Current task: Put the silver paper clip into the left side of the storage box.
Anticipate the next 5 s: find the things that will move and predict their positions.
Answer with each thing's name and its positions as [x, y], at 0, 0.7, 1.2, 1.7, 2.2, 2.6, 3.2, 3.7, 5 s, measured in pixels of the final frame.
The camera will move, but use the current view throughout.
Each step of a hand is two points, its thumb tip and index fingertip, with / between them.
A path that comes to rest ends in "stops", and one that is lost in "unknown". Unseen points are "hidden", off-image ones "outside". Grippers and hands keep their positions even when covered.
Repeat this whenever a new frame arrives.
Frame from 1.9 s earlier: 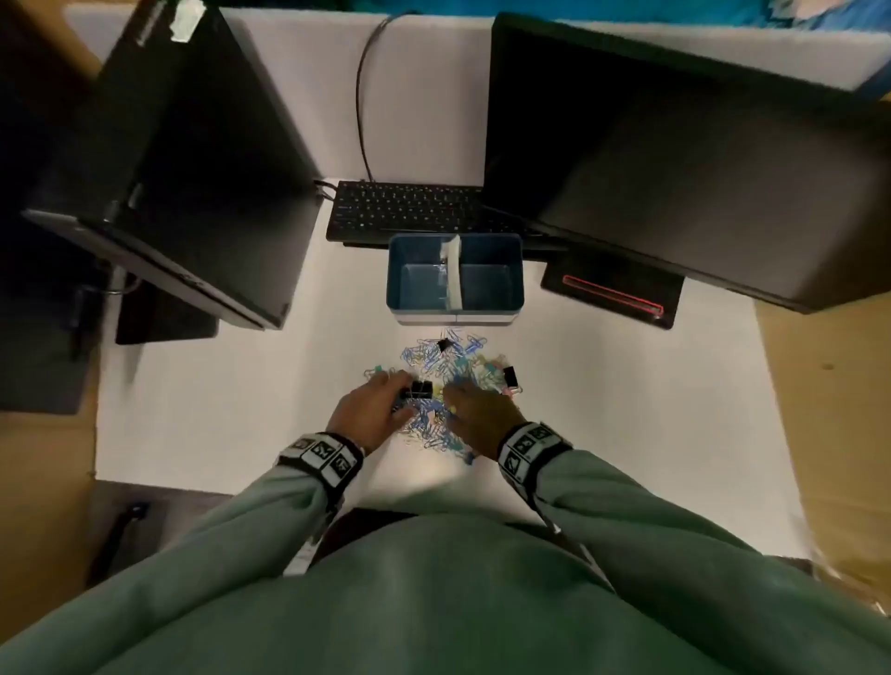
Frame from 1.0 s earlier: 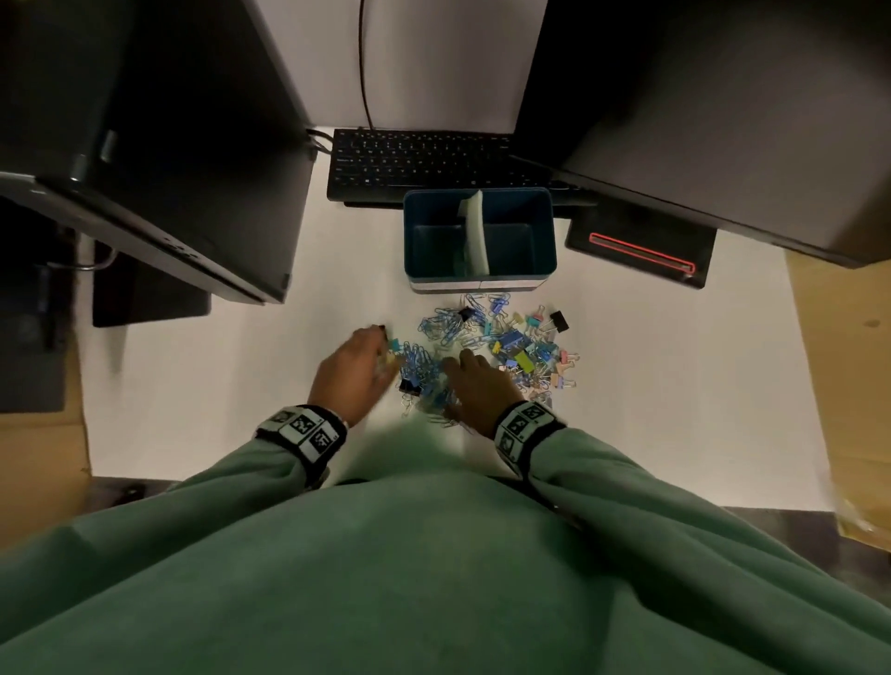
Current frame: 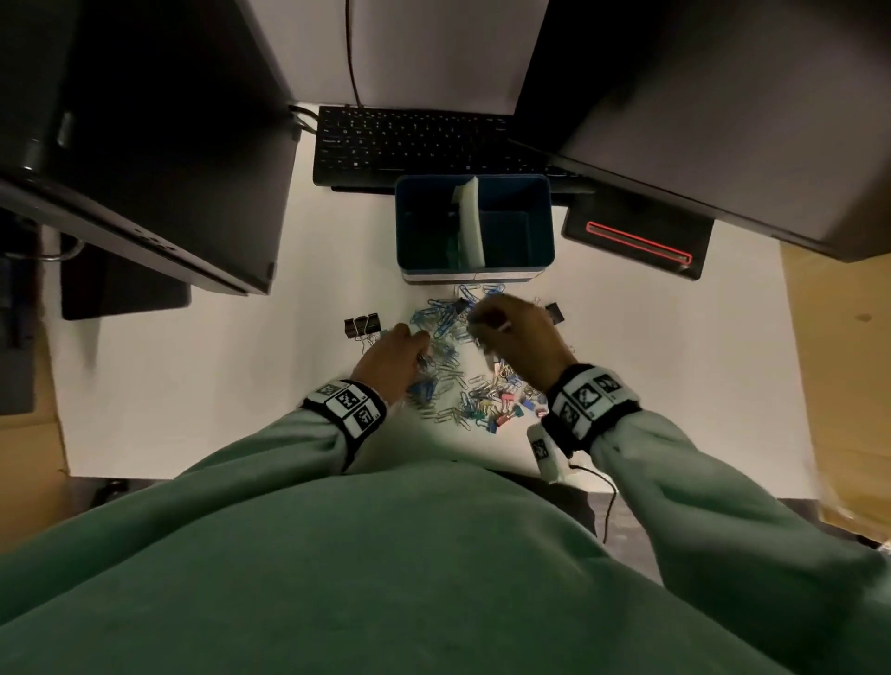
left hand: [413, 360]/[420, 350] [436, 250]/[441, 223] [434, 344]/[435, 325] [434, 303]/[436, 290] [416, 314]/[410, 312] [405, 356]/[404, 345] [429, 360]/[431, 344] [431, 275]/[434, 266] [350, 364]/[360, 335]
right hand: [472, 327]/[470, 324] [454, 312]/[456, 308] [522, 324]/[516, 315] [468, 342]/[463, 332] [464, 257]/[462, 246] [473, 323]/[466, 309] [466, 364]/[456, 344] [473, 286]/[470, 282] [429, 369]/[403, 333]

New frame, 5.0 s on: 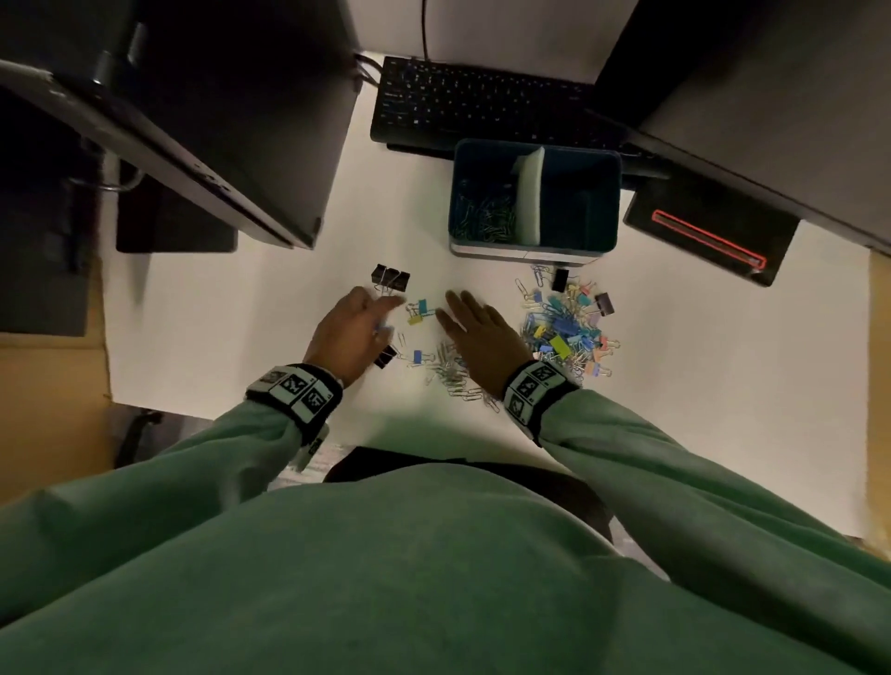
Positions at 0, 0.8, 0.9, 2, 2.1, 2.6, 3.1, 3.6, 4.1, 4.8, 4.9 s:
small blue binder clip: [418, 358] [418, 358] [416, 356] [395, 333] hidden hidden hidden [395, 331] stops
left hand: [386, 329]/[400, 302] [401, 375]/[398, 354] [418, 376]/[416, 363] [400, 349]/[394, 318] [432, 374]/[425, 327] [443, 359]/[446, 352] [477, 226]/[481, 212] [454, 404]/[478, 341] [461, 363]/[464, 354] [478, 261]/[471, 237] [468, 336]/[450, 297]
right hand: [464, 345]/[443, 305] [456, 352]/[429, 318] [478, 356]/[450, 321] [485, 364]/[470, 323] [492, 371]/[491, 314] [493, 356]/[490, 354] [511, 201]/[510, 195] [513, 409]/[515, 382] [490, 399]/[490, 367] [530, 235]/[529, 231] [517, 207]/[517, 203]

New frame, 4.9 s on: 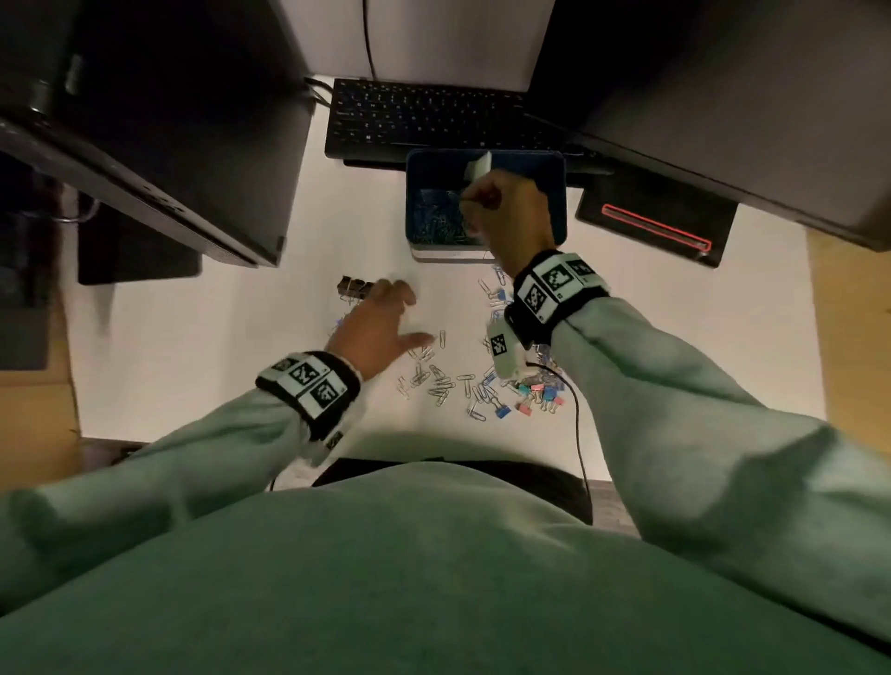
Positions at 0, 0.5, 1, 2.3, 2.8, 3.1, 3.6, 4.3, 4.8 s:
left hand: [434, 336]/[413, 300] [430, 371]/[433, 349] [421, 344]/[424, 341] [438, 377]/[446, 346] [439, 363]/[434, 360] [441, 216]/[433, 212] [417, 376]/[446, 336] [419, 337]/[425, 336] [430, 339]/[423, 326]
right hand: [467, 208]/[466, 204] [479, 420]/[474, 375] [479, 351]/[481, 349] [475, 383]/[467, 361] [479, 342]/[484, 338] [459, 208]/[463, 203] [489, 384]/[479, 354] [504, 337]/[499, 334] [450, 381]/[466, 351]

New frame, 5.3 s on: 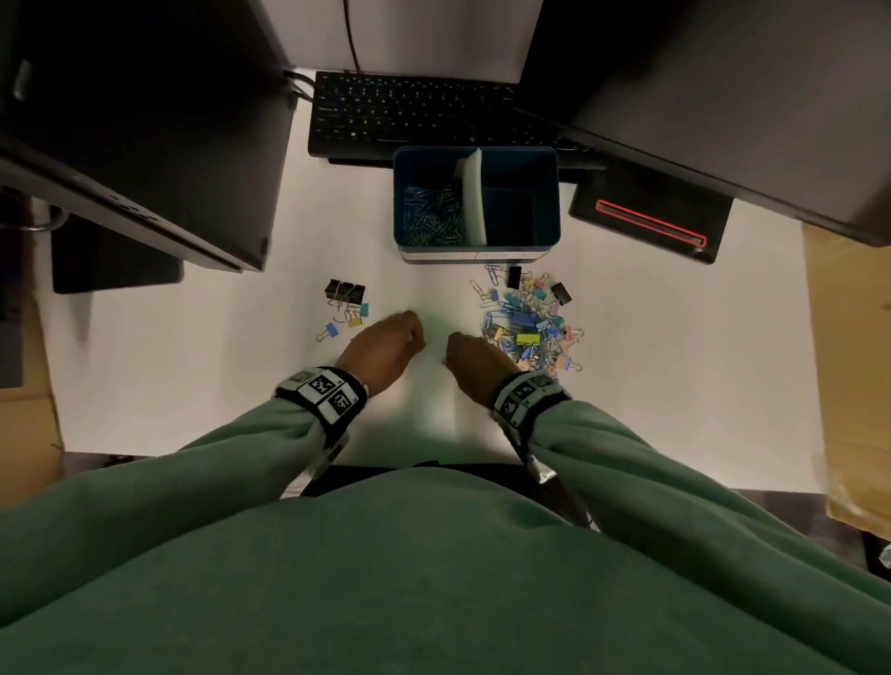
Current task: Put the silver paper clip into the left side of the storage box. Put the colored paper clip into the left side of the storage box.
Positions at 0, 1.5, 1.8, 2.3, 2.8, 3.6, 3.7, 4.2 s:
small black binder clip: [514, 277] [487, 315] [488, 307] [418, 299] stops
left hand: [421, 340]/[416, 342] [480, 352]/[475, 308] [502, 317]/[490, 304] [477, 337]/[463, 326] [444, 340]/[431, 328] [442, 363]/[419, 324] [471, 378]/[445, 319] [466, 358]/[468, 352]
right hand: [450, 360]/[455, 356] [572, 341]/[565, 327] [548, 344]/[543, 330] [518, 298]/[516, 289] [507, 351]/[507, 324] [489, 330]/[466, 322] [515, 318]/[499, 299] [514, 362]/[500, 329]

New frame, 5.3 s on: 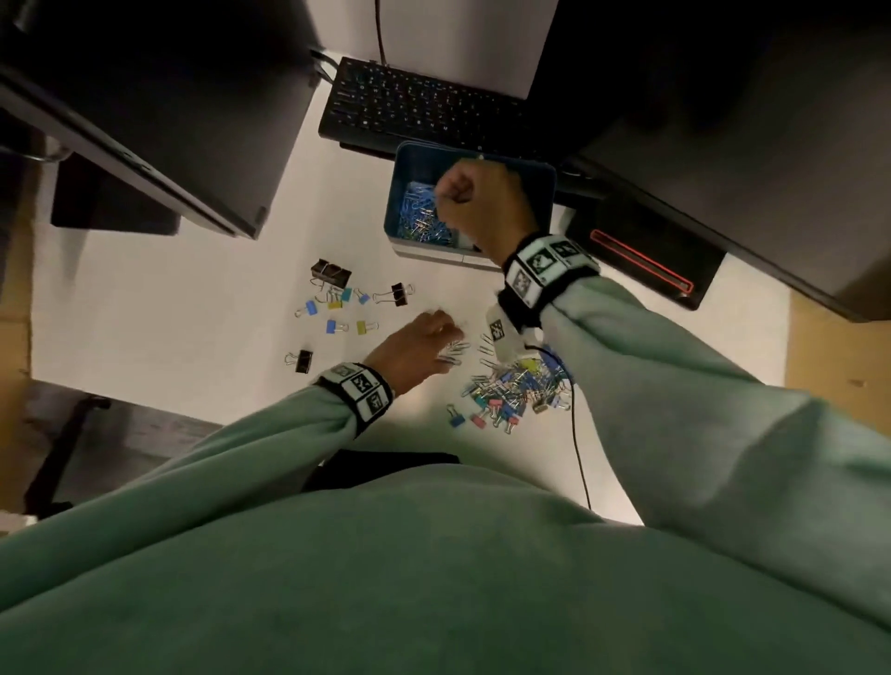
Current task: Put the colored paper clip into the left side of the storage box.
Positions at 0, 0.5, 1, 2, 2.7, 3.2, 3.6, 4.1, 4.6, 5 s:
left hand: [446, 369]/[456, 336] [447, 350]/[448, 351] [443, 251]/[441, 245] [438, 363]/[442, 358] [441, 226]/[438, 211] [462, 387]/[460, 382] [419, 396]/[428, 377] [483, 381]/[471, 369] [451, 410]/[462, 396] [432, 358]/[436, 363]
right hand: [441, 206]/[438, 203] [480, 385]/[485, 348] [486, 366]/[481, 355] [493, 353]/[485, 349] [470, 207]/[465, 209] [517, 394]/[515, 382] [490, 332]/[499, 316] [534, 388]/[528, 380] [545, 407]/[546, 385] [498, 390]/[495, 383]

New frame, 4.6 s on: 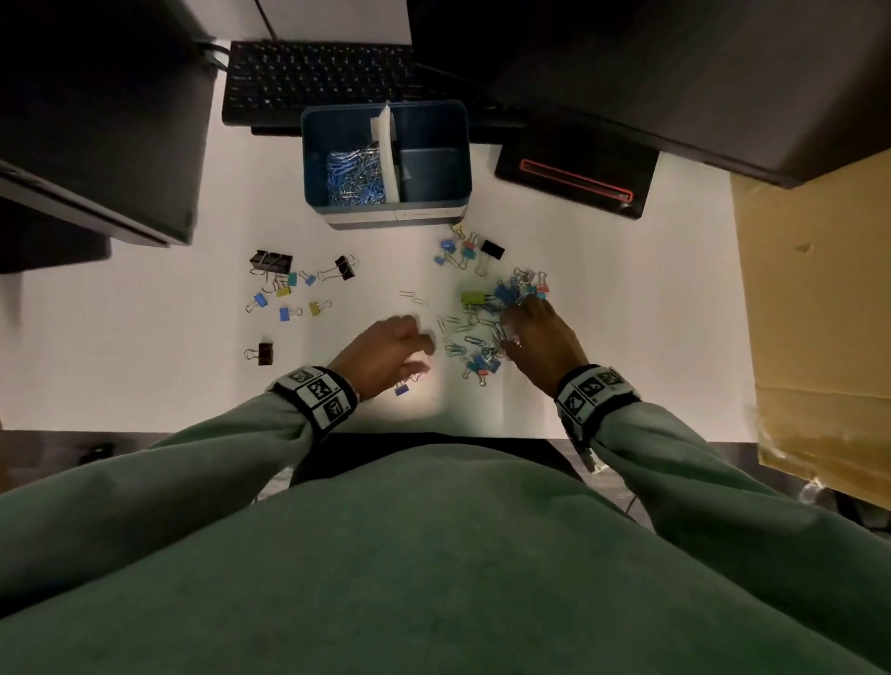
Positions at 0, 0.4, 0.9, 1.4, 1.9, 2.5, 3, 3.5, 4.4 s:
left hand: [418, 367]/[426, 352] [389, 322]/[394, 325] [403, 312]/[409, 309] [375, 270]/[380, 274] [375, 293]/[379, 283] [406, 306]/[427, 296] [429, 319]/[417, 303] [422, 302]/[414, 309] [458, 321]/[451, 321]
right hand: [509, 344]/[506, 323] [461, 339]/[457, 332] [447, 321]/[441, 309] [430, 266]/[432, 265] [419, 268]/[427, 260] [472, 333]/[464, 326] [453, 337]/[453, 316] [473, 329]/[464, 326] [500, 323]/[499, 315]

